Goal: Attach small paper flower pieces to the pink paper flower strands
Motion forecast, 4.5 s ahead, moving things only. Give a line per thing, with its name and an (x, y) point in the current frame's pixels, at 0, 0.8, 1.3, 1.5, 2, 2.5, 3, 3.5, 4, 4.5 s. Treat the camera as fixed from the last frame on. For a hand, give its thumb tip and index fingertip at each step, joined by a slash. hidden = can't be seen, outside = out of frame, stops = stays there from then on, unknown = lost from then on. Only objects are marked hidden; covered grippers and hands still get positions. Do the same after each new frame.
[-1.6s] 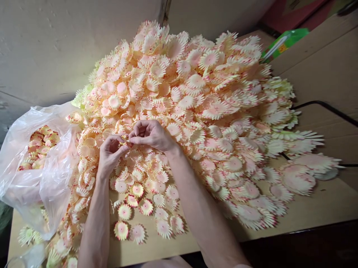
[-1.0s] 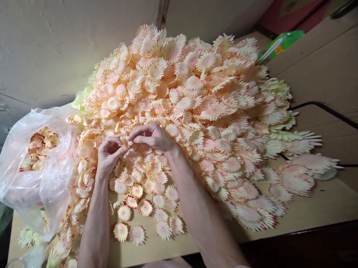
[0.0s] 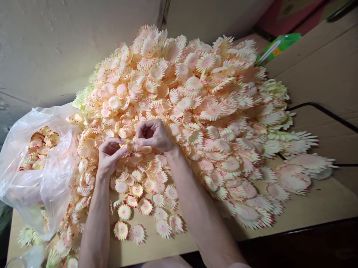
small stack of red-tipped paper flower pieces: (126, 147) (126, 148) (121, 142) (122, 145) (121, 145) (120, 144) (122, 142) (123, 144) (122, 140) (124, 140)
left hand: (126, 150)/(122, 146) (123, 152)/(121, 148) (123, 148)/(118, 140) (123, 150)/(118, 143) (120, 150)/(115, 148) (121, 151)/(115, 137) (128, 152)/(119, 139) (130, 154)/(122, 140) (124, 149)/(116, 141) (129, 152)/(121, 142)
right hand: (134, 144)/(140, 139) (128, 147)/(136, 141) (125, 140)/(129, 140) (125, 139)/(130, 141) (127, 137)/(134, 137) (144, 120)/(138, 131) (128, 142)/(129, 137) (127, 143)/(128, 139) (129, 139)/(133, 136) (133, 140)/(129, 144)

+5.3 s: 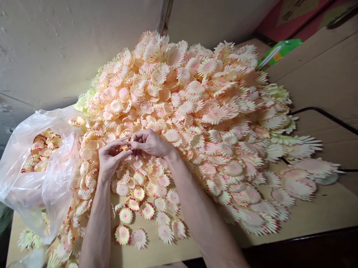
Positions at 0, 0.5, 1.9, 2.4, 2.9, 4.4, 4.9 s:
small stack of red-tipped paper flower pieces: (129, 145) (120, 144) (124, 144) (126, 144) (123, 145) (125, 143) (115, 142)
left hand: (132, 153)/(126, 145) (121, 144)/(119, 140) (130, 154)/(122, 140) (131, 155)/(123, 141) (119, 146)/(120, 140) (125, 145)/(128, 143) (112, 141)/(115, 135)
right hand: (128, 148)/(134, 150) (131, 147)/(137, 150) (130, 148)/(130, 141) (131, 149)/(131, 142) (133, 144)/(136, 140) (131, 150)/(136, 151) (144, 135)/(149, 147)

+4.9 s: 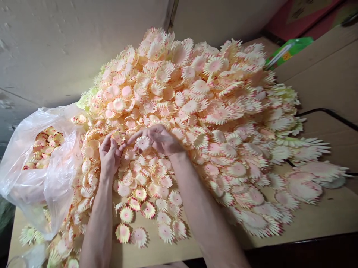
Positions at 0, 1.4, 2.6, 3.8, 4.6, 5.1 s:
small stack of red-tipped paper flower pieces: (117, 141) (129, 143) (129, 144) (129, 141) stops
left hand: (113, 139)/(117, 134) (133, 152)/(127, 139) (127, 146)/(128, 140) stops
right hand: (146, 134)/(151, 146) (133, 147)/(132, 148) (131, 144)/(131, 147) (132, 147)/(133, 141) stops

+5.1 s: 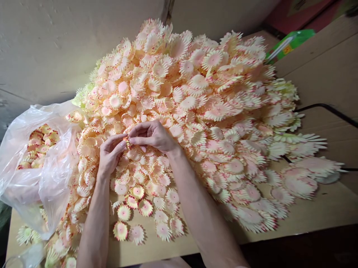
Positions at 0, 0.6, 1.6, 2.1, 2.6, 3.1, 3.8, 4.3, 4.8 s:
left hand: (125, 144)/(124, 137) (125, 144)/(125, 137) (124, 141)/(119, 140) (122, 140)/(116, 139) (123, 140)/(117, 138) (121, 139)/(115, 138) (124, 140)/(123, 140) (123, 140)/(122, 140) (130, 144)/(120, 135)

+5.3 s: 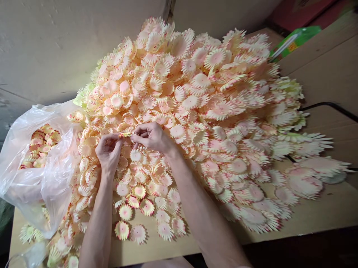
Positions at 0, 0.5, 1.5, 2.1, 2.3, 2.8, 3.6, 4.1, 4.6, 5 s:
small stack of red-tipped paper flower pieces: (125, 136) (121, 139) (122, 140) (120, 138) (121, 139) (110, 137) (122, 137) (124, 137) stops
pale pink paper flower piece: hidden (135, 143) (140, 157) stops
left hand: (123, 138)/(118, 140) (120, 140)/(119, 146) (122, 137)/(119, 139) (124, 140)/(118, 133) (122, 139)/(119, 137) (111, 136)/(105, 137) (117, 140)/(118, 137) (124, 142)/(122, 131) (127, 144)/(120, 130) (130, 145)/(124, 133)
right hand: (130, 140)/(135, 142) (133, 144)/(139, 147) (129, 144)/(138, 148) (123, 147)/(137, 146) (124, 143)/(136, 147) (130, 138)/(144, 146) (130, 140)/(126, 136) (130, 144)/(128, 134) (131, 136)/(133, 132) (131, 142)/(132, 135)

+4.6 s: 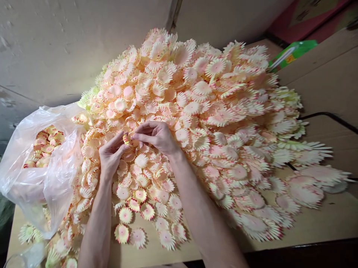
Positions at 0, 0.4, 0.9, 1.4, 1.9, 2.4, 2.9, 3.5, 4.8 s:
left hand: (129, 147)/(123, 133) (132, 148)/(126, 135) (133, 149)/(127, 135) (134, 149)/(128, 135) (132, 148)/(127, 135) (126, 144)/(123, 132) (134, 150)/(127, 135) (129, 145)/(126, 138) (130, 150)/(124, 143)
right hand: (134, 139)/(136, 135) (133, 144)/(135, 138) (134, 144)/(135, 138) (134, 144)/(135, 138) (134, 140)/(139, 137) (136, 137)/(133, 141) (130, 142)/(134, 140) (135, 143)/(135, 143) (130, 142)/(133, 140)

